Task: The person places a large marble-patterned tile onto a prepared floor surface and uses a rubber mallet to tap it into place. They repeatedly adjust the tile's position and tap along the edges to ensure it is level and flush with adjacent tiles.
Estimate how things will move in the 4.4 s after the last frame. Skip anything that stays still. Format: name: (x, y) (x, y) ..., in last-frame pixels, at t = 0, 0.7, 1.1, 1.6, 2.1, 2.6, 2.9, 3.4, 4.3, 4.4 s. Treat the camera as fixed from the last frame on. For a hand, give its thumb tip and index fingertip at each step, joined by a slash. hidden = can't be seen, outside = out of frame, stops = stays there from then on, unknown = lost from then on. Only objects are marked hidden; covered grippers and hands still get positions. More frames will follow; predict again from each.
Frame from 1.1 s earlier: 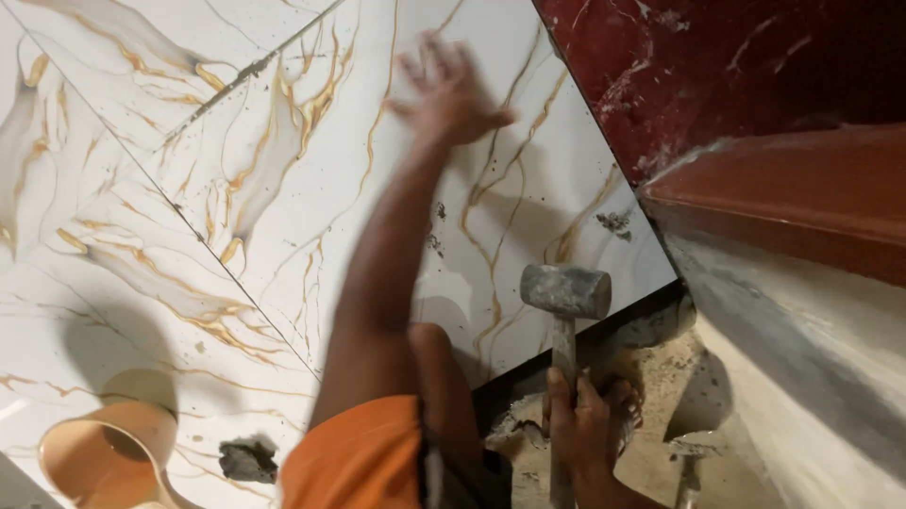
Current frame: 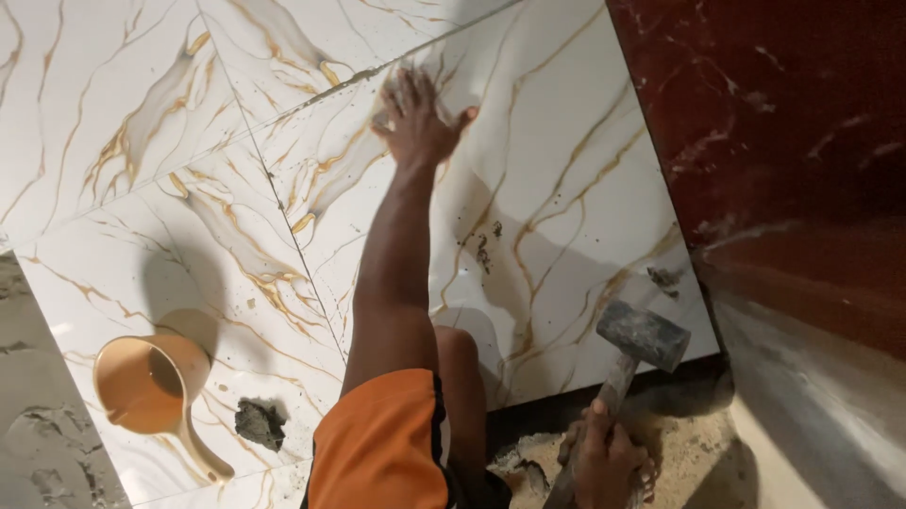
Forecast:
rubber mallet: (627, 362) (603, 328) (547, 244) (526, 209) (515, 176) (511, 181) (516, 178) (520, 186) (477, 178) (451, 196)
left hand: (475, 107)/(417, 69) (520, 109)/(452, 30) (484, 134)/(447, 27) (481, 130)/(443, 25) (474, 132)/(443, 26) (438, 73)/(444, 28) (443, 93)/(440, 28) (434, 87)/(431, 37) (323, 177)/(243, 113) (325, 177)/(245, 114)
right hand: (606, 400)/(579, 420) (589, 367)/(575, 390) (538, 300)/(543, 307) (520, 259)/(540, 267) (511, 227)/(533, 243) (510, 227)/(536, 241) (508, 226)/(532, 253) (513, 225)/(543, 245) (469, 220)/(498, 235) (446, 230)/(478, 248)

